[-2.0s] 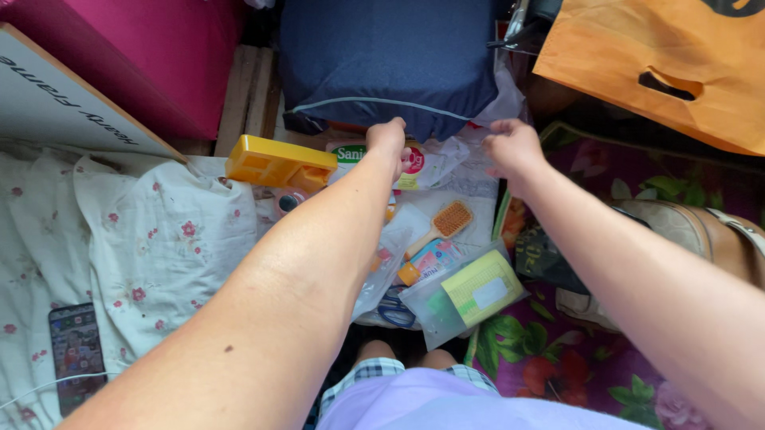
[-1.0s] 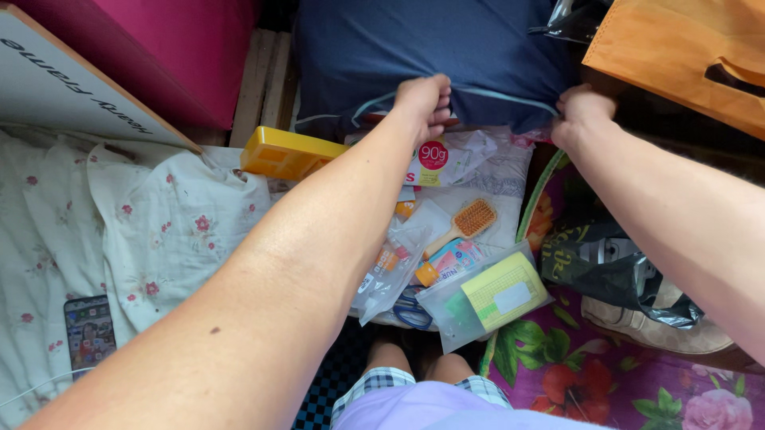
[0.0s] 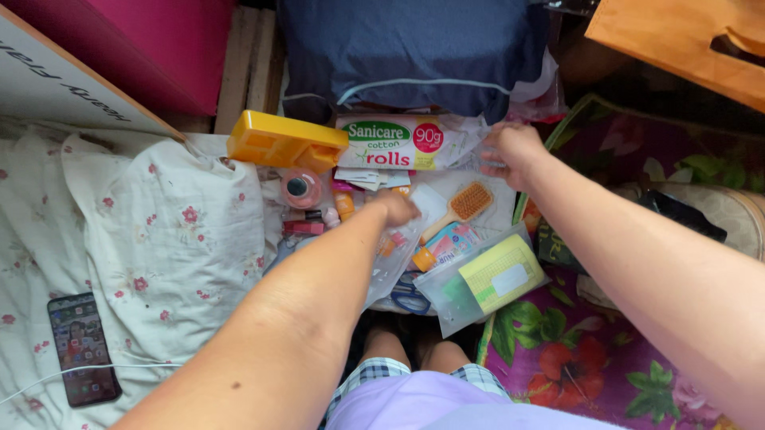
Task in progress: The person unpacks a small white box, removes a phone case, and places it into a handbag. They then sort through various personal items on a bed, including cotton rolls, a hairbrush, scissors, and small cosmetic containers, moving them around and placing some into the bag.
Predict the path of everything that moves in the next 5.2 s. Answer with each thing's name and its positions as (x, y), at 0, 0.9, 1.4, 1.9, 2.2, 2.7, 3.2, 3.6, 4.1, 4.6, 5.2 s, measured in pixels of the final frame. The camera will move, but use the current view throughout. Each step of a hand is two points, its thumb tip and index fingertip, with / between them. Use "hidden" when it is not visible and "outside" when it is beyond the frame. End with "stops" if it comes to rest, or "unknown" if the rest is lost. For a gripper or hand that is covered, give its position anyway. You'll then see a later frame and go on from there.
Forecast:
zip pouch with yellow card: (484, 279) (471, 268) (484, 268) (416, 259) (453, 264) (580, 331) (627, 319) (622, 331) (573, 277) stops
clear plastic pouch: (392, 253) (399, 199) (400, 193) (415, 235) (437, 270) (575, 329) (631, 302) (614, 307) hidden hidden hidden
pink and blue wipes pack: (452, 244) (452, 244) (452, 244) (452, 244) (452, 244) (452, 244) (452, 244) (452, 244) (452, 244) (442, 247) (471, 231)
blue-handled scissors: (408, 296) (408, 296) (408, 296) (408, 296) (408, 296) (408, 296) (408, 296) (408, 296) (408, 296) (412, 270) (417, 242)
left hand: (421, 215)/(408, 201) (391, 233)/(394, 208) (392, 236)/(389, 198) (408, 219)/(423, 211) (444, 227)/(454, 223) (540, 299)/(574, 290) (592, 308)/(614, 298) (546, 291)/(558, 283) (450, 255)/(452, 246) (389, 280)/(394, 268) (395, 256)/(402, 241)
right hand: (487, 141)/(488, 129) (472, 244)/(459, 229) (490, 254)/(475, 240) (448, 236)/(441, 232) (472, 245)/(461, 238) (584, 323)/(585, 315) (659, 321)/(655, 312) (648, 326)/(646, 318) (512, 268)/(501, 249) (456, 249)/(454, 240) (485, 223)/(498, 201)

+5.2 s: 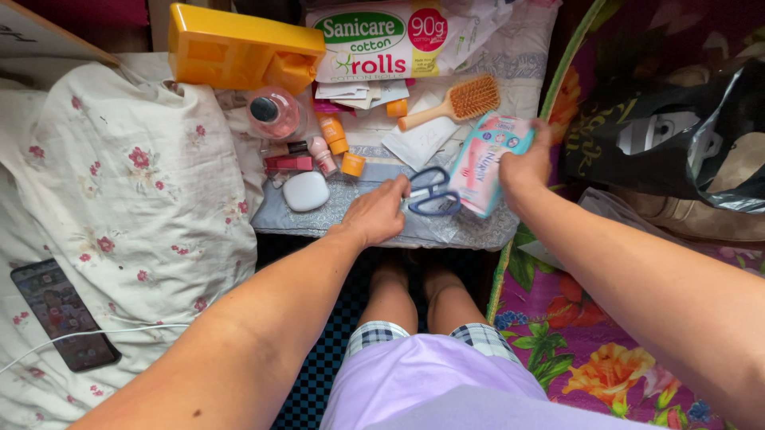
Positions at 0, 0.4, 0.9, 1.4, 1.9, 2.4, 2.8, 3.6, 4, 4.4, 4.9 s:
pink and blue wipes pack: (490, 162) (471, 149) (499, 146) (498, 155) (500, 156) (545, 258) (652, 315) (655, 298) (626, 298) (582, 297) (582, 297)
blue-handled scissors: (424, 195) (438, 111) (542, 107) (543, 115) (543, 112) (578, 191) (688, 313) (644, 313) stops
wooden hairbrush: (464, 102) (464, 102) (475, 107) (477, 115) hidden hidden hidden hidden hidden (601, 324) (601, 324)
white folded tissue: (418, 140) hidden hidden hidden hidden hidden (555, 282) (550, 293) stops
clear bottle with black cap: (274, 113) (274, 113) (274, 113) (274, 113) (274, 113) (274, 113) (274, 113) (274, 113) (274, 113) (267, 109) (370, 58)
left hand: (398, 214)/(406, 194) (437, 150)/(424, 122) (446, 142)/(439, 116) (449, 156)/(438, 137) (481, 166)/(477, 161) (527, 256)/(520, 259) (652, 274)/(626, 274) (561, 222)/(557, 219) (399, 138)/(379, 134) (271, 76)/(250, 85) (381, 68)/(353, 50)
right hand: (510, 161)/(528, 129) (497, 136)/(483, 133) (517, 132)/(505, 128) (514, 141)/(505, 135) (516, 145)/(505, 138) (570, 253)/(549, 235) (680, 320)/(662, 298) (634, 264)/(638, 256) (501, 179)/(498, 167) (399, 128)/(397, 115) (337, 109)/(351, 72)

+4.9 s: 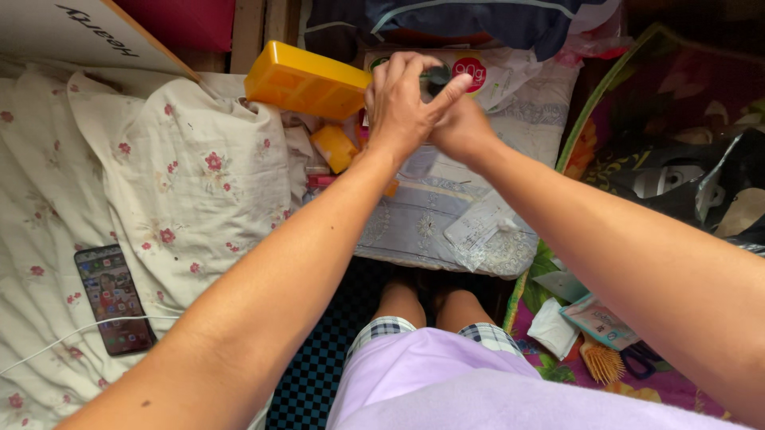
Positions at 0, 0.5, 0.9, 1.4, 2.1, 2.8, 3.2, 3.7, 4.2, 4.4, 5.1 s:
clear bottle with black cap: (433, 86) (496, 122) (487, 132) (532, 158) (743, 388) (728, 363) (716, 343) (687, 242) (689, 221) (664, 214) (633, 217)
yellow organizer tray: (307, 81) (326, 80) (343, 78) (415, 145) (557, 264) (637, 328) (609, 342) stops
Sanicare cotton rolls pack: (460, 74) (447, 78) (437, 90) (486, 108) (637, 261) (720, 314) (692, 318) stops
black plastic bag: (681, 179) (681, 179) (681, 179) (681, 179) (681, 179) (681, 179) (681, 179) (681, 179) (733, 167) (733, 167) (700, 148)
left hand: (462, 91)/(435, 75) (359, 86)/(362, 68) (356, 80)/(356, 60) (423, 106)/(406, 106) (597, 260)/(568, 242) (682, 377)/(665, 364) (660, 288)/(636, 266) (747, 220)/(673, 176) outside outside (665, 169)/(643, 148)
right hand: (411, 123)/(425, 94) (473, 120)/(486, 93) (469, 127)/(483, 114) (536, 141)/(536, 131) outside/(762, 344) (738, 349)/(748, 344) outside (735, 254)/(736, 236) (738, 226)/(762, 212) (722, 220)/(745, 224) (684, 231)/(716, 211)

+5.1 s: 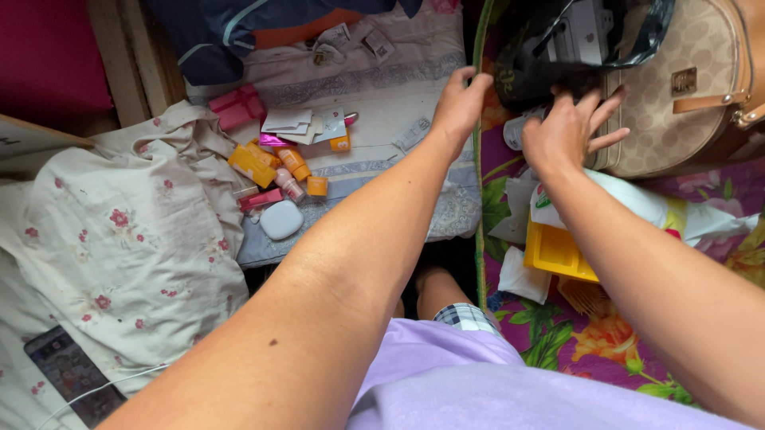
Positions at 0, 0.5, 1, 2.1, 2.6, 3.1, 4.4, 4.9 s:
clear bottle with black cap: (524, 131) (539, 114) stops
stack of folded papers: (290, 124) (290, 124) (290, 124) (290, 124) (290, 124) (290, 124) (290, 124) (321, 128)
small QR code label: (379, 44) (379, 44) (382, 50) (459, 121) (486, 124) stops
small printed paper slip: (414, 135) (414, 135) (414, 135) (414, 135) (414, 135) (398, 166) (385, 113) hidden
crumpled paper tag: (333, 38) (333, 38) (344, 53) (387, 109) (387, 108) hidden hidden hidden
left hand: (488, 75)/(475, 65) (359, 113)/(360, 113) (319, 67)/(311, 54) (351, 112)/(363, 97) (369, 104)/(368, 106) (373, 128)/(387, 134) (315, 116)/(307, 128) (293, 135)/(291, 114)
right hand: (532, 123)/(551, 95) (425, 135)/(425, 119) (376, 79)/(365, 60) (449, 122)/(439, 114) (437, 137)/(433, 127) (390, 148)/(376, 145) (363, 113)/(357, 117) (354, 105)/(356, 123)

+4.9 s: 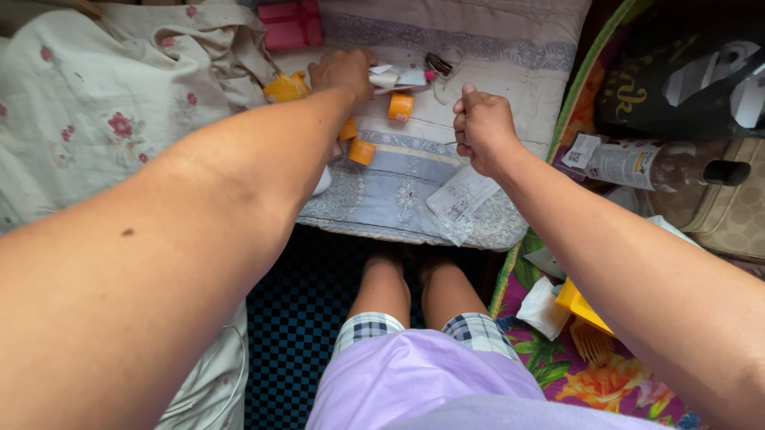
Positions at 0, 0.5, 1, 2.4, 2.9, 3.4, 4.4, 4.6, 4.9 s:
black plastic bag: (684, 81) (684, 81) (684, 81) (684, 81) (684, 81) outside outside (750, 62) (750, 62)
stack of folded papers: (382, 78) (443, 83) (430, 80) (602, 91) outside outside hidden hidden hidden
white paper receipt: hidden (461, 120) (475, 128) (632, 182) (753, 204) outside outside outside (672, 25)
left hand: (369, 92)/(373, 62) (448, 81)/(448, 73) (417, 82)/(424, 83) (639, 67)/(622, 74) outside outside outside outside outside
right hand: (467, 86)/(461, 111) (484, 70)/(466, 91) (491, 113)/(488, 111) (635, 119)/(631, 116) outside outside outside outside outside

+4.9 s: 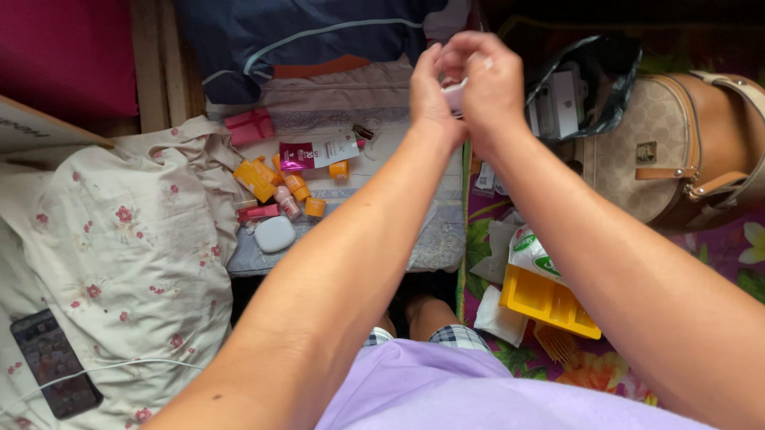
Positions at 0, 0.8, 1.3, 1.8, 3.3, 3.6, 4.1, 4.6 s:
white paper receipt: (454, 96) (397, 119) (361, 133) hidden (383, 156) (387, 157) (407, 145) (394, 142)
left hand: (434, 50)/(455, 57) (375, 112)/(397, 115) (327, 117)/(390, 116) (297, 212)/(293, 223) (366, 151)/(368, 144) (375, 142)/(365, 141) (393, 139)/(391, 140) (379, 131)/(374, 133)
right hand: (471, 58)/(451, 46) (381, 115)/(374, 113) (355, 135)/(353, 131) (381, 119)/(382, 145) (393, 121)/(373, 133) (378, 131)/(370, 132) (422, 125)/(412, 121) (412, 123)/(407, 136)

